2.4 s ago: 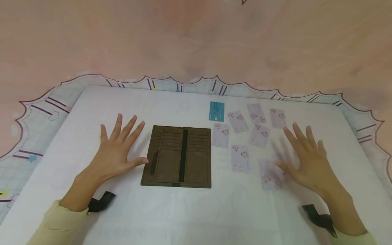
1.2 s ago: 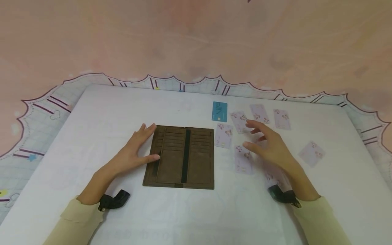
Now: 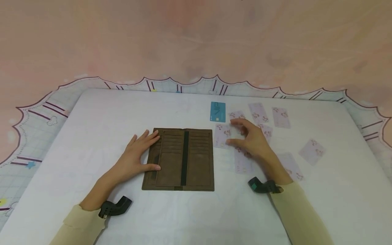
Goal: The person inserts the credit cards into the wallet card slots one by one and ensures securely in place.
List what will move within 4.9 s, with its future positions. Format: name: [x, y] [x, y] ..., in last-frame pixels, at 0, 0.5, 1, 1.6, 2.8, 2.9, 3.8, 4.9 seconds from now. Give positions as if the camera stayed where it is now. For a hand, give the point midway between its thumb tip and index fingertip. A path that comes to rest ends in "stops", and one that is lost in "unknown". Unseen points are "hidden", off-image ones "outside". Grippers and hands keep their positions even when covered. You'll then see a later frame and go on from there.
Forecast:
pale pink floral card: [222, 136] [222, 136] [222, 138] [223, 135] [196, 134] [192, 135] [178, 136] [174, 140]
right hand: [224, 132] [222, 132] [221, 134] [223, 127] [196, 127] [193, 127] [178, 127] [173, 133]

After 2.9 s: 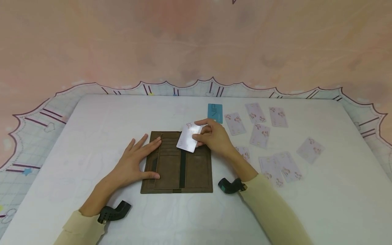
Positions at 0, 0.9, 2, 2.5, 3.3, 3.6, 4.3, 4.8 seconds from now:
pale pink floral card: [189, 137] [175, 138] [172, 143] [171, 145] [169, 149] [169, 149] stops
right hand: [190, 129] [175, 129] [171, 135] [169, 137] [168, 145] [167, 148] [167, 150] [168, 151]

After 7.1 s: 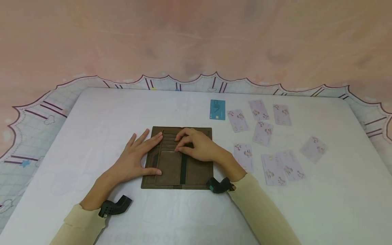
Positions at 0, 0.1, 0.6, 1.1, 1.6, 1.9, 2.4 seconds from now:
right hand: [173, 150] [174, 150] [188, 128] [212, 104] [215, 103] [214, 107] [212, 109]

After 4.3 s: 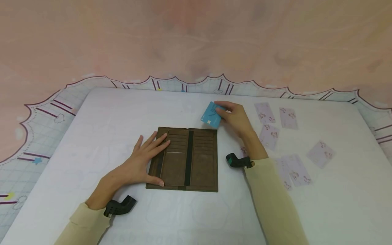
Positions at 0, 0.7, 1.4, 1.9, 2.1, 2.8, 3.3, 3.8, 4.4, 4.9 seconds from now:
blue VIP card: [213, 115] [190, 127] [182, 130] [181, 130] [180, 132] [179, 135] [179, 138] [177, 140] [177, 142] [176, 144]
right hand: [212, 106] [188, 116] [182, 119] [182, 120] [181, 121] [179, 126] [179, 129] [176, 132] [175, 137] [174, 140]

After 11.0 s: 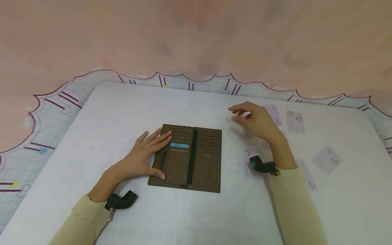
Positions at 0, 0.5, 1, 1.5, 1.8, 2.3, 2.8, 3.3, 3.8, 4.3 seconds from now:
pale pink floral card: [249, 125] [249, 125] [249, 125] [247, 125] [248, 127] [246, 127] [246, 129] [249, 128] [252, 130] [234, 123]
right hand: [226, 114] [244, 116] [242, 122] [239, 122] [244, 123] [246, 126] [245, 129] [247, 123] [251, 118] [237, 113]

